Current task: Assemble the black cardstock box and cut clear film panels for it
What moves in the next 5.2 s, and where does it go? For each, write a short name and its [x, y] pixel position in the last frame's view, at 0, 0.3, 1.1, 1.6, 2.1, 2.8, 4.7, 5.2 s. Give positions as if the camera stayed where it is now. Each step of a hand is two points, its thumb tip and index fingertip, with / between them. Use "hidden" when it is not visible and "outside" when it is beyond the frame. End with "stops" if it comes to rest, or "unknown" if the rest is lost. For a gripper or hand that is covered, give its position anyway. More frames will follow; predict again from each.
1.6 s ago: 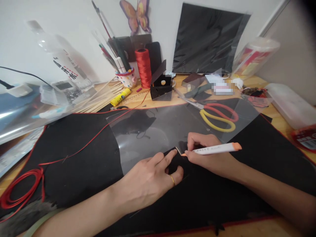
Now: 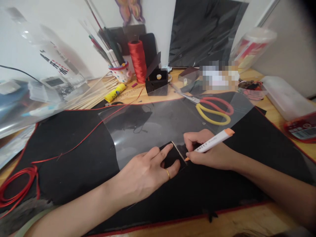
white marker with orange ends: [211, 143] [219, 125] [198, 159] [193, 164] [175, 144] [189, 128] [188, 133] [185, 135]
folded black cardstock strip: [173, 157] [173, 157] [173, 157] [173, 157] [173, 157] [173, 157] [153, 168] [162, 163]
left hand: [162, 166]/[180, 161] [163, 168]/[179, 161] [165, 171]/[178, 161] [162, 184]/[166, 161] [162, 178]/[163, 160] [160, 184]/[166, 161] [155, 180]/[163, 158] [169, 171]/[155, 168]
right hand: [190, 154]/[198, 154] [193, 121]/[188, 126] [177, 146]/[181, 145] [175, 148]/[177, 150] [144, 141]/[144, 138] [169, 124]/[164, 123] [173, 139]/[165, 132] unknown

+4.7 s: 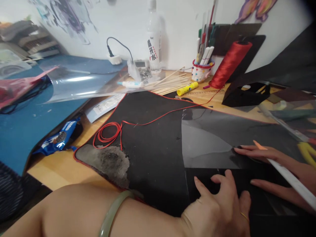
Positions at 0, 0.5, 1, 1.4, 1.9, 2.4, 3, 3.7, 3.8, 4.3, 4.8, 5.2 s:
white marker with orange ends: [286, 175] [289, 178] [291, 181] [293, 182] [293, 181] [292, 182] [290, 182] [295, 183] [294, 183] [294, 183] outside outside
folded black cardstock strip: [217, 186] [216, 185] [241, 186] [248, 191] [246, 192] [240, 199] [234, 198] [243, 196] [244, 196] [251, 194] stops
left hand: [245, 210]/[248, 188] [235, 201]/[216, 187] [237, 200]/[245, 188] [225, 190]/[244, 190] [237, 201]/[250, 195] [243, 204]/[255, 201] [235, 197]/[254, 201] [228, 195]/[253, 200] [227, 195]/[252, 199] [229, 194]/[249, 196] [231, 198]/[254, 199] [250, 211]/[260, 202]

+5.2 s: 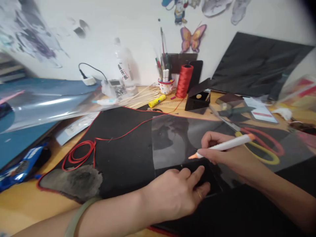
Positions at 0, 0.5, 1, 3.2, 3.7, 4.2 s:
white marker with orange ends: [223, 146] [174, 149] [175, 151] [209, 147] [220, 149] [228, 146]
left hand: [199, 193]/[209, 184] [196, 193]/[204, 185] [197, 194]/[203, 188] unknown
right hand: [197, 150]/[207, 152] [159, 157]/[166, 155] [158, 160]/[165, 158] [191, 155]/[199, 153] [199, 155]/[208, 154] [206, 153]/[216, 152]

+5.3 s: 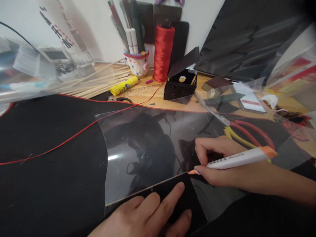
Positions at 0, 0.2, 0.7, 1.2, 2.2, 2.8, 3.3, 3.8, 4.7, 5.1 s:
white marker with orange ends: [234, 161] [238, 166] [258, 195] [278, 228] hidden outside [182, 195] stops
folded black cardstock strip: [165, 203] [165, 203] [165, 203] [165, 203] [150, 231] outside hidden [1, 181] stops
clear plastic film sheet: [193, 148] [193, 148] [193, 148] [193, 148] [193, 148] [182, 153] [178, 145] [165, 136] [174, 65] [195, 27]
scissors with red and yellow handles: [236, 129] [236, 129] [236, 129] [236, 129] [236, 129] [236, 129] [236, 129] [236, 129] [235, 130] [230, 130]
left hand: [168, 220]/[189, 211] [168, 221]/[187, 210] [167, 227]/[190, 212] [157, 226]/[193, 214] outside/[155, 212] unknown
right hand: [197, 168]/[212, 166] [199, 173]/[216, 172] [211, 195]/[227, 197] [219, 218]/[238, 223] outside [244, 222]/[225, 198] [255, 220]/[218, 178] unknown

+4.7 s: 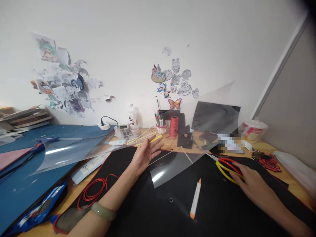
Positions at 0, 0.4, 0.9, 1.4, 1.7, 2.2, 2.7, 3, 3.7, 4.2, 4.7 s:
clear plastic film sheet: [180, 135] [185, 126] [176, 115] [169, 117] [173, 118] [181, 120] [182, 119] [184, 117] stops
scissors with red and yellow handles: [223, 165] [222, 166] [235, 170] [204, 166] [207, 167] [209, 169] [210, 169] [212, 168] [214, 170] stops
left hand: [149, 139]/[156, 136] [153, 129]/[160, 127] [144, 118]/[151, 116] [137, 113]/[147, 112] [143, 116]/[152, 115] [150, 118]/[157, 117] stops
right hand: [230, 173]/[230, 165] [234, 174]/[229, 163] [221, 171]/[225, 169] [199, 171]/[196, 174] [202, 168]/[199, 174] [206, 168]/[199, 176] [205, 170]/[202, 176] [207, 170]/[203, 177] [210, 171]/[208, 180] [208, 177]/[212, 184] [205, 176]/[218, 184]

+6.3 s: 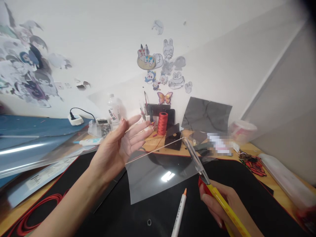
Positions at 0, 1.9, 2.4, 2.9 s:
clear plastic film sheet: [182, 118] [185, 123] [190, 136] [191, 136]
left hand: [127, 121]/[139, 116] [129, 121]/[140, 117] [138, 127]/[149, 122] [140, 129]/[150, 125]

